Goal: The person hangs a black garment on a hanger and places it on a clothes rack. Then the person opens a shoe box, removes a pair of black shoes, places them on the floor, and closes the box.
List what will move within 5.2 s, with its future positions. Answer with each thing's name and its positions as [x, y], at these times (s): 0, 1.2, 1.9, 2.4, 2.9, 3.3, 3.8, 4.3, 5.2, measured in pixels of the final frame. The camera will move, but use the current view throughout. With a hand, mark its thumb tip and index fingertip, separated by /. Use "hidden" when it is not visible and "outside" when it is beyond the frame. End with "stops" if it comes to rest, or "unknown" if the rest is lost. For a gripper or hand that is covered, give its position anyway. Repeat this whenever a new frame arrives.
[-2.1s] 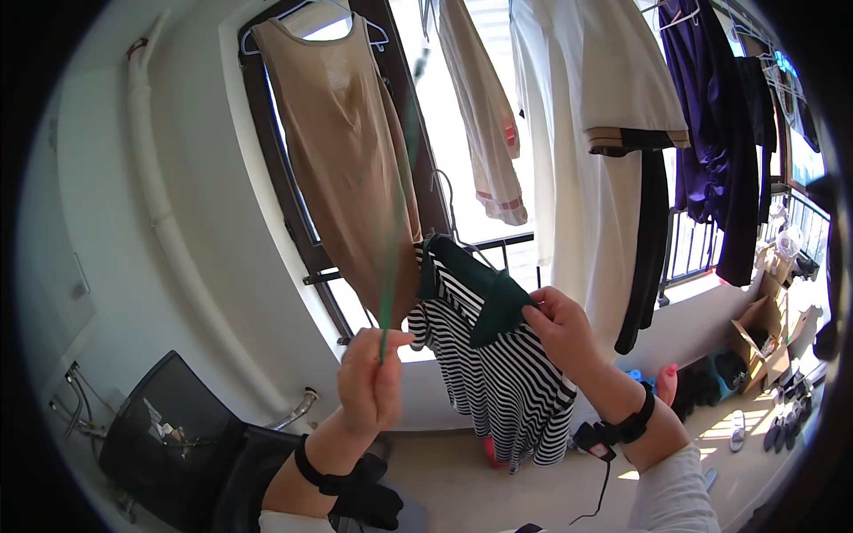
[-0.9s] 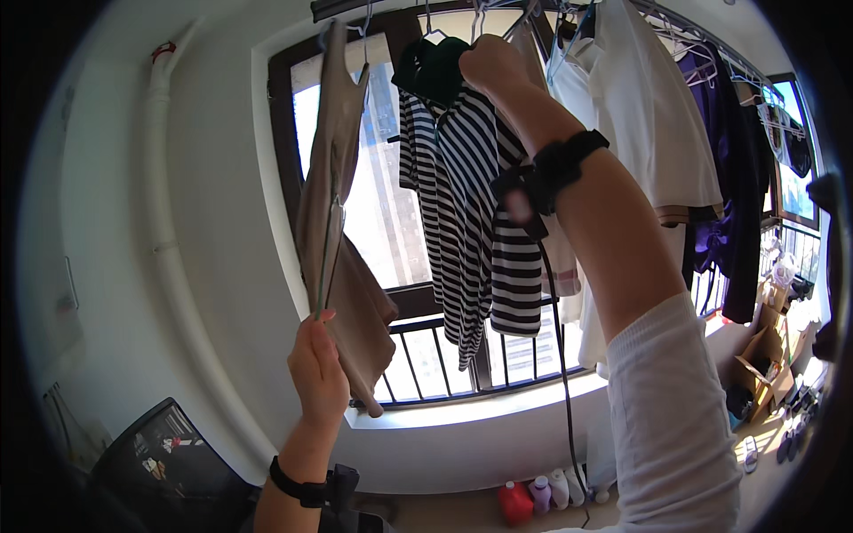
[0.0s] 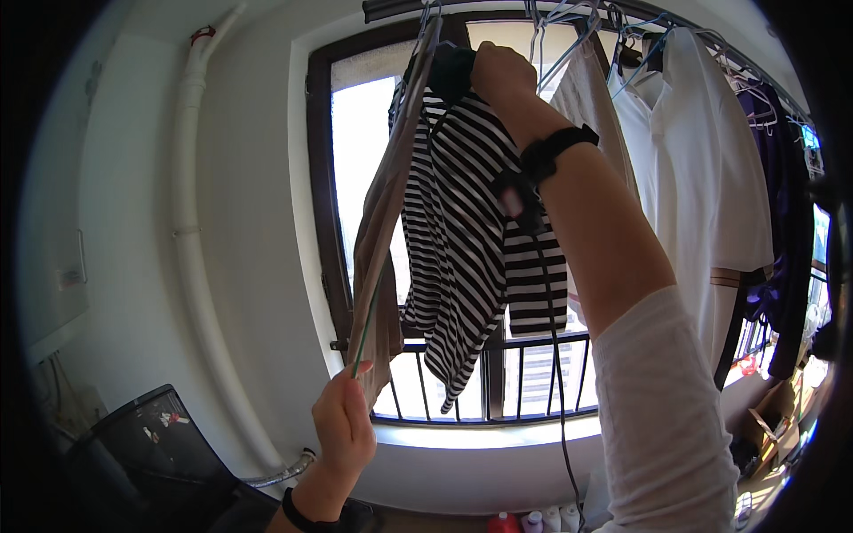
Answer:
striped shirt with green collar: [464, 220] [636, 496] stops
green wire hanger: [381, 273] outside outside outside outside outside outside outside outside
left hand: [350, 381]/[364, 369] outside outside outside outside outside outside outside outside
right hand: [482, 67]/[485, 60] outside outside outside outside outside outside outside outside

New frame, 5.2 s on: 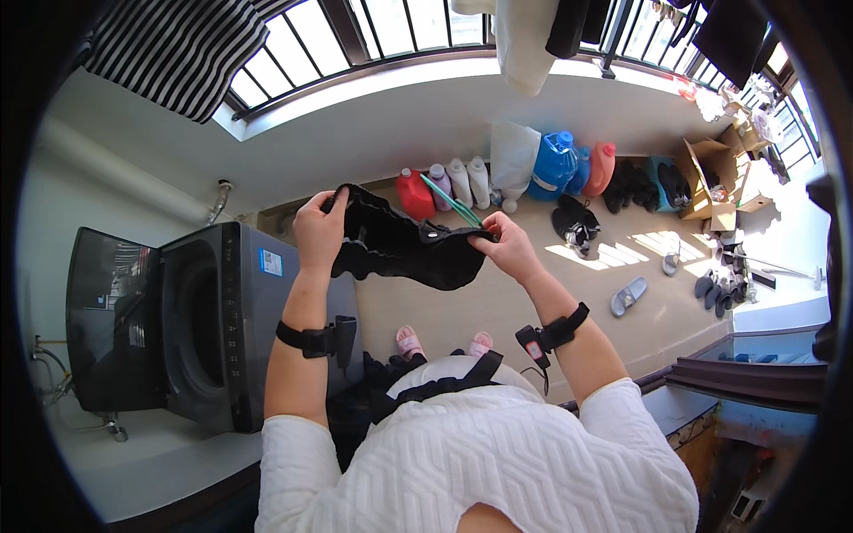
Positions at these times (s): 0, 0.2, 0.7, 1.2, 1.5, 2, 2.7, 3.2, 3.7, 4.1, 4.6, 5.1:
green wire hanger: [457, 208] [460, 234] [487, 249] [432, 233] [449, 236] [425, 174] [389, 177] [363, 178] [317, 162] [299, 152] [243, 136] hidden
black shorts: [404, 247] [400, 243] [383, 254] [392, 250] [405, 245] [382, 227] [359, 237] [383, 220] [375, 235] [349, 241] [338, 226] [332, 14]
left hand: [344, 188]/[339, 196] [344, 183]/[340, 190] [359, 191]/[351, 193] [386, 204]/[378, 187] [402, 229]/[386, 188] [370, 175]/[334, 174] [293, 167]/[265, 176] [291, 190]/[268, 194] [268, 179]/[252, 186] [254, 170]/[241, 178] [212, 222]/[197, 211] [245, 298]/[241, 287]
right hand: [469, 238]/[484, 230] [464, 242]/[479, 240] [535, 237]/[542, 245] [445, 227]/[454, 231] [459, 229]/[461, 231] [478, 204]/[486, 190] [461, 282]/[449, 255] [520, 229]/[512, 226] [487, 209]/[492, 191] [433, 204]/[451, 188] [384, 175]/[404, 166] unknown

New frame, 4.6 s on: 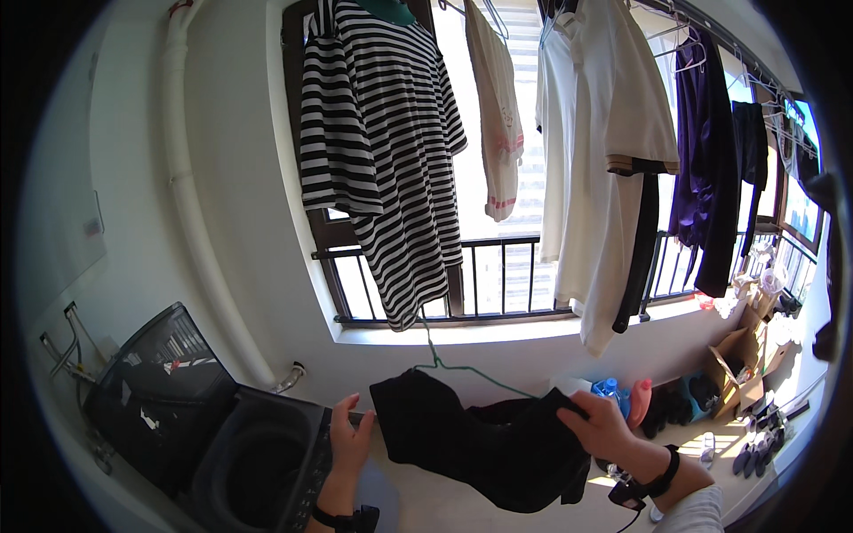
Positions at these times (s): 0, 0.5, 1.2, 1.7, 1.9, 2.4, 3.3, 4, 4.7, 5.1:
green wire hanger: [460, 373] [523, 148] [415, 16] outside outside hidden hidden hidden outside outside
black shorts: [482, 446] [535, 326] [444, 142] [442, 125] [438, 104] [458, 102] [461, 111] [454, 128] [454, 126] [470, 149]
left hand: [373, 415]/[357, 399] [363, 480]/[359, 470] [369, 471]/[372, 462] [346, 469]/[345, 462] [346, 467]/[346, 461] [371, 447]/[373, 440] [375, 443]/[377, 439] [352, 452]/[355, 449] [370, 438]/[374, 433] [347, 182]/[352, 154]
right hand: [558, 416]/[565, 412] [661, 212]/[670, 229] outside outside outside outside outside outside [423, 6]/[427, 5] [434, 17]/[437, 20]

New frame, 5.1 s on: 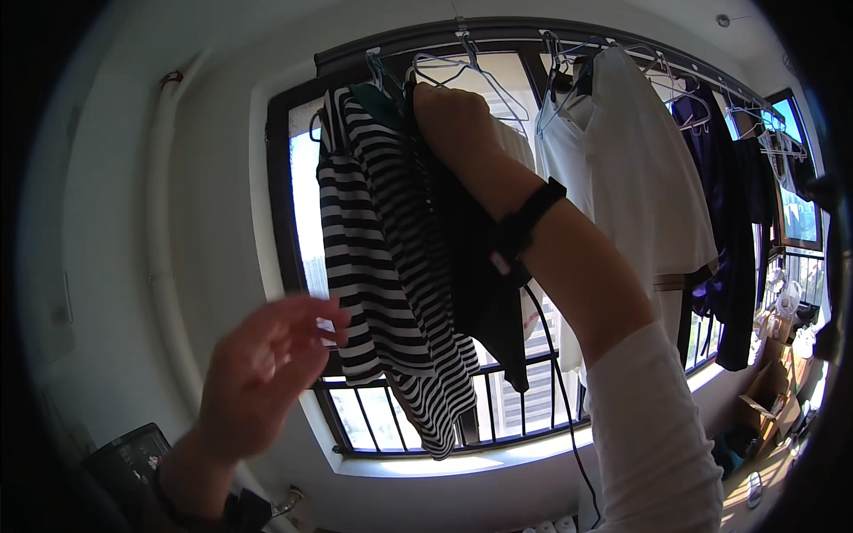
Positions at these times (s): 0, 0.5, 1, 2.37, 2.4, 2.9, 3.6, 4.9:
striped shirt with green collar: [386, 260] [386, 260] [383, 278] [324, 221] [324, 221] [324, 221] [324, 221] [361, 268]
green wire hanger: [405, 78] [418, 77] [434, 75] [478, 49] [479, 47] outside outside [352, 31]
black shorts: [482, 273] [482, 288] [473, 248] [578, 234] [580, 234] [606, 199] [637, 192] [441, 222]
left hand: [323, 350]/[330, 302] [481, 50]/[458, 58] [384, 124]/[370, 118] [519, 162]/[484, 101] [514, 160]/[478, 97] [547, 50]/[497, 4] [564, 60]/[550, 28] [338, 340]/[341, 328]
right hand: [431, 101]/[435, 105] [436, 132]/[437, 138] [473, 97]/[474, 96] [590, 30]/[602, 29] [594, 27]/[605, 27] outside outside [387, 34]/[391, 34]

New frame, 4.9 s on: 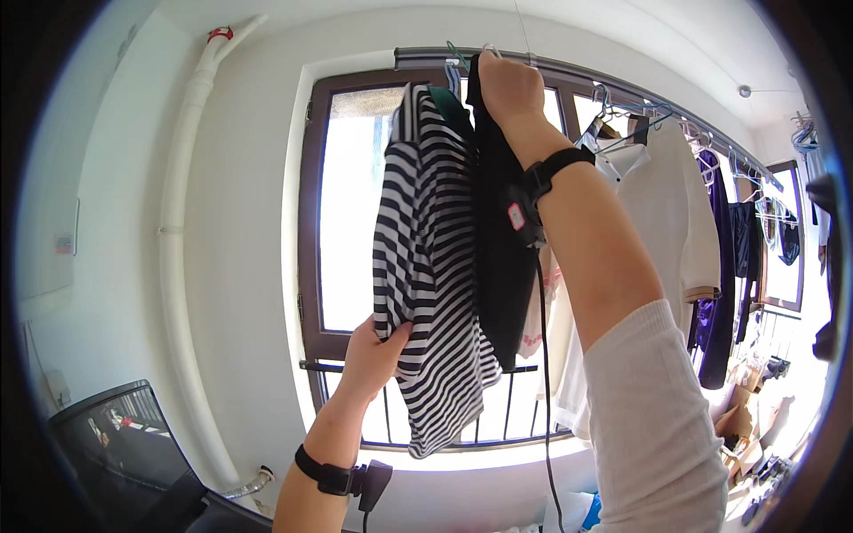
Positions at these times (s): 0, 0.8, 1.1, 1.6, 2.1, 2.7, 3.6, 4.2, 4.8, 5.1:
striped shirt with green collar: [433, 266] [440, 289] [440, 289] [437, 250] [441, 250] [410, 139] [434, 351] stops
green wire hanger: [462, 59] hidden hidden hidden [600, 57] [650, 33] [425, 13] [449, 62] [456, 84] [455, 90]
black shorts: [503, 240] [462, 316] [469, 320] [534, 269] [649, 247] [633, 304] [483, 235] [423, 228] [445, 224] [439, 252]
left hand: [407, 326]/[404, 316] [473, 246]/[454, 198] [481, 235]/[472, 191] [436, 277]/[426, 234] [430, 256]/[410, 231] [429, 288]/[425, 286] [358, 432]/[384, 419] outside outside outside
right hand: [493, 73]/[494, 73] [447, 100]/[448, 102] [450, 114]/[451, 116] [552, 98]/[549, 95] [711, 88]/[719, 87] [793, 120]/[785, 115] [555, 6]/[574, 16] [503, 86]/[511, 101] [493, 99]/[501, 107] [437, 109]/[457, 115]

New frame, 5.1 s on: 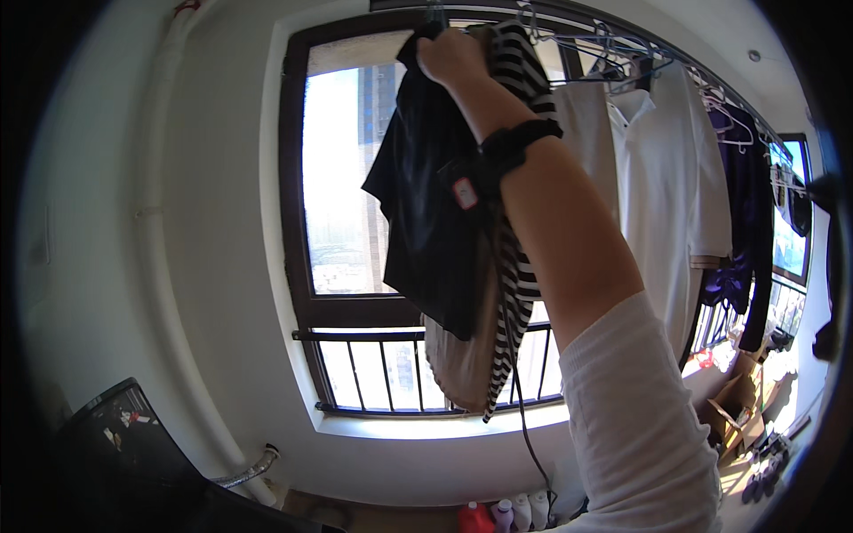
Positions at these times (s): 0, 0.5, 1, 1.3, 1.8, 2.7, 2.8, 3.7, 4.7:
black shorts: [429, 200] [365, 337] hidden hidden hidden hidden hidden hidden hidden
left hand: outside outside outside outside outside [682, 490]/[678, 484] [688, 491]/[683, 488] [668, 456]/[661, 454] [683, 457]/[678, 456]
right hand: [416, 39]/[441, 48] outside outside unknown

